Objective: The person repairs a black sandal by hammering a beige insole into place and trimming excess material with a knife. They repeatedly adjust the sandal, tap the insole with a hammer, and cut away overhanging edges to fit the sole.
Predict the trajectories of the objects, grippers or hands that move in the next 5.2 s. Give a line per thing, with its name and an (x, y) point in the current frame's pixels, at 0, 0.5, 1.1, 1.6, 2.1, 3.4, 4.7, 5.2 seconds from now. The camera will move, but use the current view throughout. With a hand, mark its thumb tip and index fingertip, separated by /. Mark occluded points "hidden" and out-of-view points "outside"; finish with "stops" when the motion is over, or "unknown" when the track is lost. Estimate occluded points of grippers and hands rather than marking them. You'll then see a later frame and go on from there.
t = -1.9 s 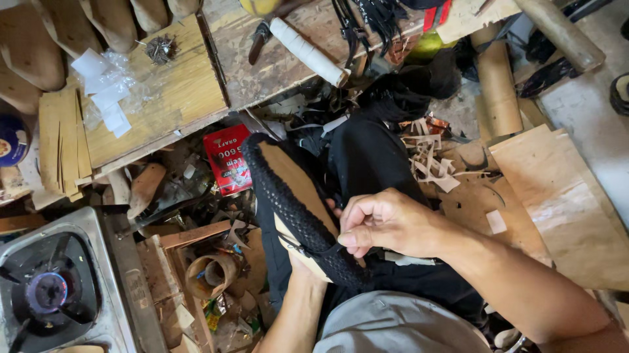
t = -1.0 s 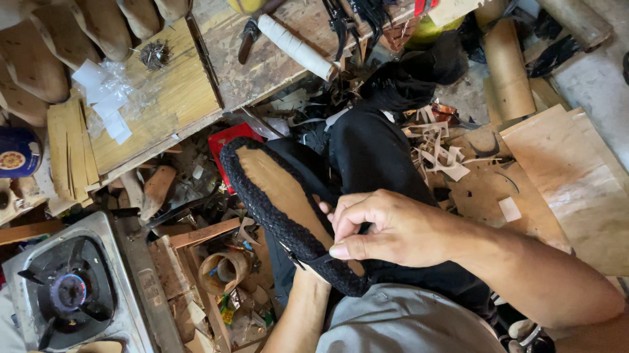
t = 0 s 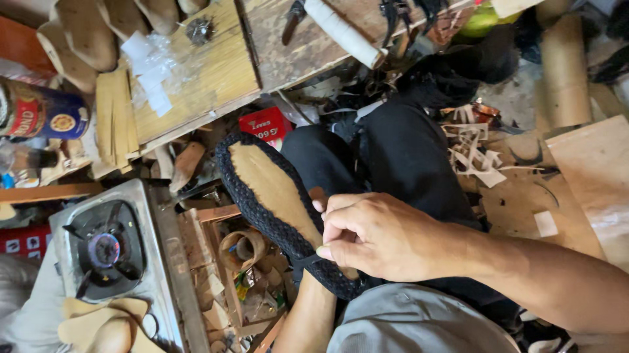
black woven shoe on a last with beige insole: (283, 211) (299, 203) (321, 197) (322, 192) (377, 135) (428, 161) (382, 172) (387, 173)
left hand: (314, 198)/(329, 198) (299, 194)/(323, 188) (308, 196)/(335, 184) (308, 194)/(333, 179) (354, 172)/(355, 174) (376, 204)/(353, 159) (375, 197)/(356, 159) (385, 199)/(357, 162)
right hand: (324, 253)/(338, 246) (348, 238)/(362, 238) (369, 229)/(378, 229) (377, 223)/(380, 216) (404, 217)/(417, 135) (422, 213)/(417, 188) (370, 187)/(365, 182) (374, 187)/(371, 156)

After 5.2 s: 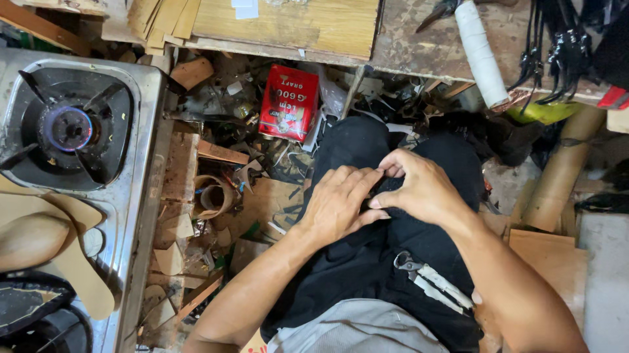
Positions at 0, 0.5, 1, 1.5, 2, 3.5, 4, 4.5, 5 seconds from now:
black woven shoe on a last with beige insole: (381, 191) (411, 176) (411, 175) (413, 176) (410, 175) (396, 180) (396, 180) (396, 180) (402, 178)
hammer with white wrapped handle: (478, 49) (478, 49) (488, 34) (425, 217) (445, 242) (439, 222) (437, 212) (438, 214) (467, 189)
beige cardboard strip: hidden hidden hidden hidden hidden hidden outside outside (377, 197)
left hand: (383, 218)/(378, 172) (392, 191)/(383, 152) (390, 189)/(380, 152) (391, 189)/(382, 154) (385, 189)/(380, 154) (358, 151)/(349, 131) outside outside (349, 193)/(347, 190)
right hand: (375, 201)/(385, 171) (430, 94)/(451, 76) (473, 49)/(487, 22) (412, 228)/(414, 222) (410, 234)/(415, 213) (423, 235)/(434, 208) (420, 224)/(431, 199) (415, 228)/(433, 205) (422, 212)/(438, 194)

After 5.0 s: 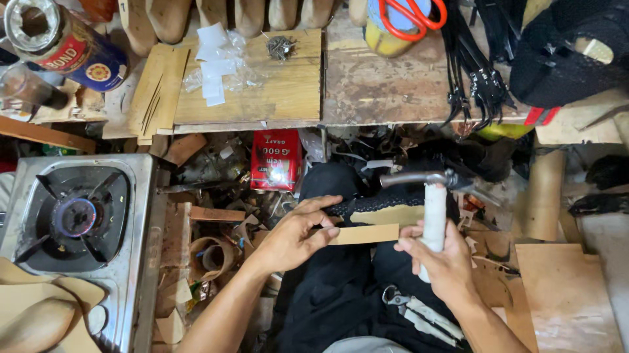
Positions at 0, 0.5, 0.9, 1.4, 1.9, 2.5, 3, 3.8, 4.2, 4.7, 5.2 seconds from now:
black woven shoe on a last with beige insole: (385, 212) (374, 209) (369, 214) (380, 210) (381, 215) (380, 216) (383, 214) (383, 208) (376, 210) (378, 208) (388, 205)
hammer with white wrapped handle: (433, 216) (433, 198) (417, 228) (474, 202) (462, 201) (463, 202) (473, 202) (428, 247) (477, 255) (461, 271) (403, 252)
beige cardboard strip: (362, 234) (356, 237) (360, 239) (391, 222) (383, 219) (385, 219) (387, 217) (378, 210) (379, 212) (381, 209) (387, 207)
left hand: (332, 235)/(330, 232) (325, 215)/(328, 190) (331, 242)/(319, 193) (337, 251)/(326, 200) (344, 239)/(333, 201) (339, 219)/(334, 201) (339, 213)/(334, 201) (339, 207)/(333, 196) (334, 210)/(329, 199) (335, 206)/(330, 194) (339, 214)/(337, 191)
right hand: (408, 242)/(421, 222) (405, 221)/(421, 209) (397, 246)/(413, 232) (438, 227)/(456, 210) (429, 223)/(447, 207) (429, 224)/(447, 207) (445, 222)/(462, 210) (416, 268)/(430, 243) (450, 270)/(467, 244) (436, 285)/(453, 271) (395, 264)/(400, 235)

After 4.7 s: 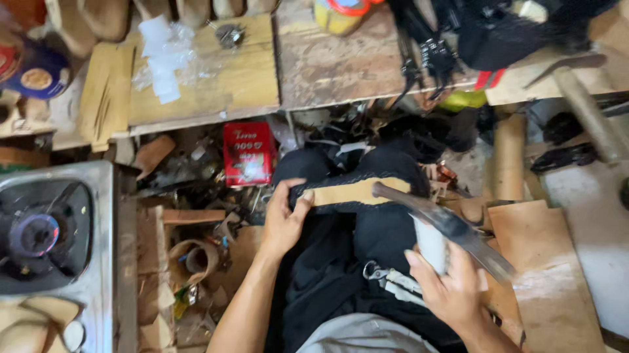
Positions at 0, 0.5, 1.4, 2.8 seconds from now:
hammer with white wrapped handle: (432, 240) (371, 233) (374, 245) (434, 191)
left hand: (309, 194)/(303, 184) (313, 202)/(309, 180) (325, 215)/(314, 175) (315, 204)/(311, 191)
right hand: (411, 257)/(426, 241) (372, 243)/(373, 214) (366, 244)/(371, 229) (421, 206)/(434, 185)

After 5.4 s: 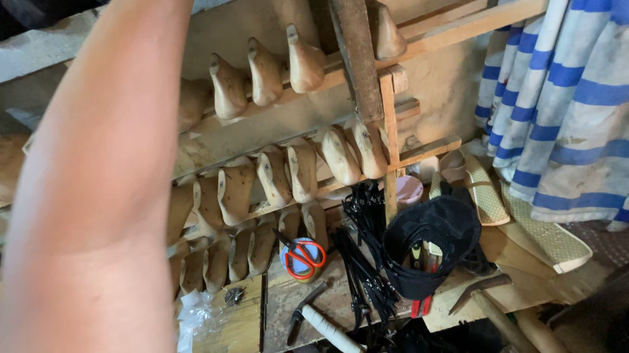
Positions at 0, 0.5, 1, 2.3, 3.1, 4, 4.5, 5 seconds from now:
wooden shoe last: hidden hidden (216, 215) outside outside outside stops
black mesh shoe upper: hidden hidden hidden (454, 236) (451, 237) (544, 184) outside (589, 237)

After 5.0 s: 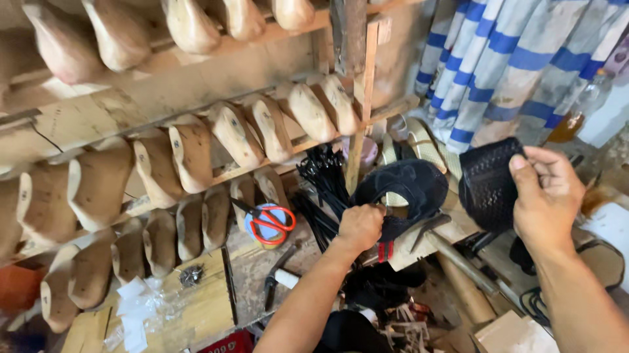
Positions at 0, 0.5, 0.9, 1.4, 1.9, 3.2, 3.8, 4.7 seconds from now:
black mesh shoe upper: (491, 184) (446, 244) outside outside outside outside outside outside
small clear plastic piece: hidden hidden hidden hidden hidden (132, 339) (122, 338) (231, 342)
left hand: (381, 220)/(385, 212) (380, 253)/(372, 224) outside outside outside (147, 340)/(141, 338) (124, 319)/(114, 320) (227, 342)/(223, 343)
right hand: (517, 158)/(525, 152) (485, 239)/(486, 227) (406, 333)/(397, 316) outside/(354, 344) outside/(364, 343) outside/(371, 336) outside/(375, 326) outside/(350, 343)

